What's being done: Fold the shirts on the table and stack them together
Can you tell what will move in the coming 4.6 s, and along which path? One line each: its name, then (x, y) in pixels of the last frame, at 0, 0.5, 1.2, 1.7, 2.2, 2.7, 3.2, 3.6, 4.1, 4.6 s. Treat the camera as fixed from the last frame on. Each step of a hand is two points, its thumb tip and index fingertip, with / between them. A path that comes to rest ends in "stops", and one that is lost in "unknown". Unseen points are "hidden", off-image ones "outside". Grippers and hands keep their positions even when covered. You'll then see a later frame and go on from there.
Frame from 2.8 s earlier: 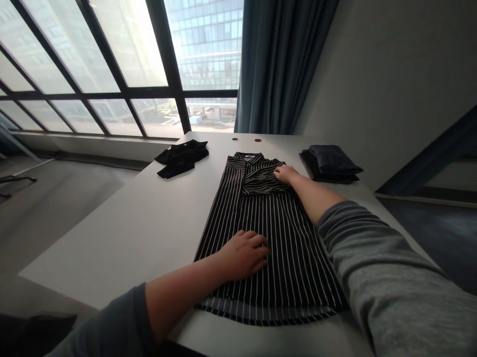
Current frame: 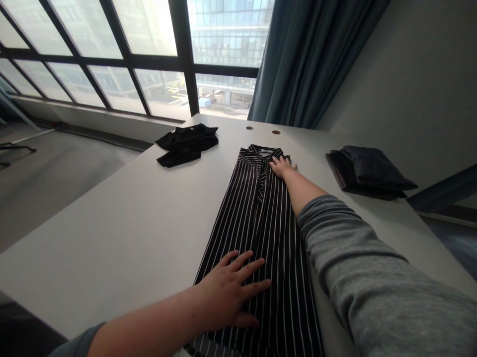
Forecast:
black shirt with white stripes: (259, 226) (262, 226) (259, 234) (260, 246) (264, 256) (262, 257) (264, 262) (264, 281) (263, 298) (260, 300)
left hand: (258, 330)/(272, 282) (254, 289)/(259, 254) (230, 307)/(237, 297) (212, 327)/(217, 321) (205, 342)/(211, 340) (173, 320)/(196, 313) (183, 322)/(195, 325) outside outside outside
right hand: (270, 161)/(274, 156) (275, 166)/(274, 163) (270, 310)/(267, 297) (284, 346)/(281, 349) outside outside/(297, 356) outside outside outside outside

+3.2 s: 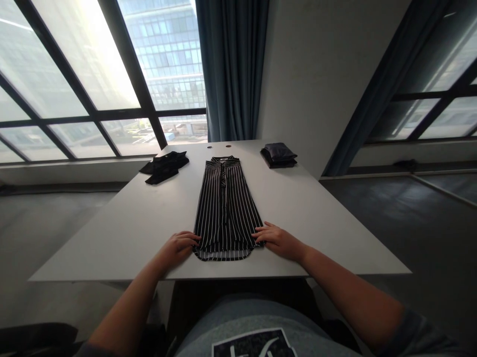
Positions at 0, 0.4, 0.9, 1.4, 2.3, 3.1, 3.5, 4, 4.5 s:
black shirt with white stripes: (225, 202) (228, 210) (228, 215) (226, 216) (226, 212) (226, 208) (226, 208) (227, 215) (227, 219)
left hand: (192, 246)/(199, 248) (192, 281)/(204, 260) (190, 271)/(198, 269) (181, 275)/(202, 263) (184, 231)/(190, 229) (196, 214)/(194, 216) (197, 212)/(196, 213) (204, 186)/(203, 185) (210, 177)/(207, 169)
right hand: (265, 243)/(255, 245) (272, 281)/(255, 258) (270, 280)/(253, 258) (273, 270)/(254, 262) (264, 221)/(259, 222) (253, 209)/(253, 211) (253, 207)/(253, 208) (245, 181)/(243, 181) (240, 173)/(239, 167)

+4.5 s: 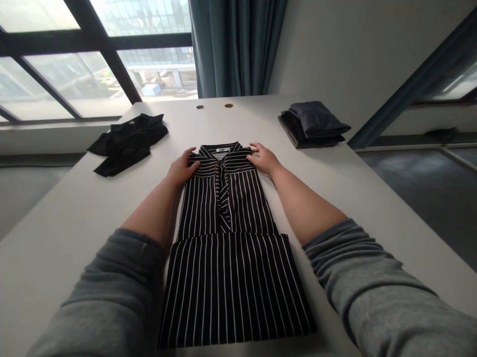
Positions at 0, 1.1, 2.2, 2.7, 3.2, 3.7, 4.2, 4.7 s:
black shirt with white stripes: (227, 232) (230, 235) (229, 244) (231, 250) (233, 249) stops
left hand: (199, 165)/(195, 151) (203, 158)/(202, 156) (189, 182)/(191, 178) (184, 223)/(200, 220) (215, 205)/(213, 186) (211, 205)/(210, 189) (194, 191)/(189, 183) (190, 187)/(186, 183)
right hand: (247, 159)/(247, 147) (240, 151)/(239, 144) (256, 178)/(252, 156) (268, 210)/(253, 215) (237, 204)/(236, 182) (238, 204)/(247, 181) (246, 194)/(253, 179) (255, 183)/(257, 176)

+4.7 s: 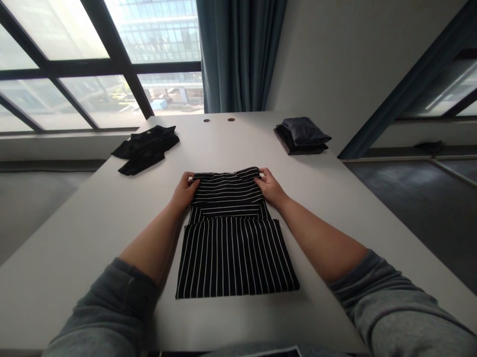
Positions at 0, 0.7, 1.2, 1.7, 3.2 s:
black shirt with white stripes: (233, 230) (231, 216) (233, 225) (235, 243) (233, 237)
left hand: (200, 181)/(196, 178) (196, 171)/(194, 169) (186, 198)/(184, 193) (180, 261)/(186, 264) (218, 229)/(208, 211)
right hand: (253, 178)/(255, 174) (254, 169)/(260, 150) (265, 187)/(263, 179) (291, 248)/(278, 252) (246, 232)/(254, 209)

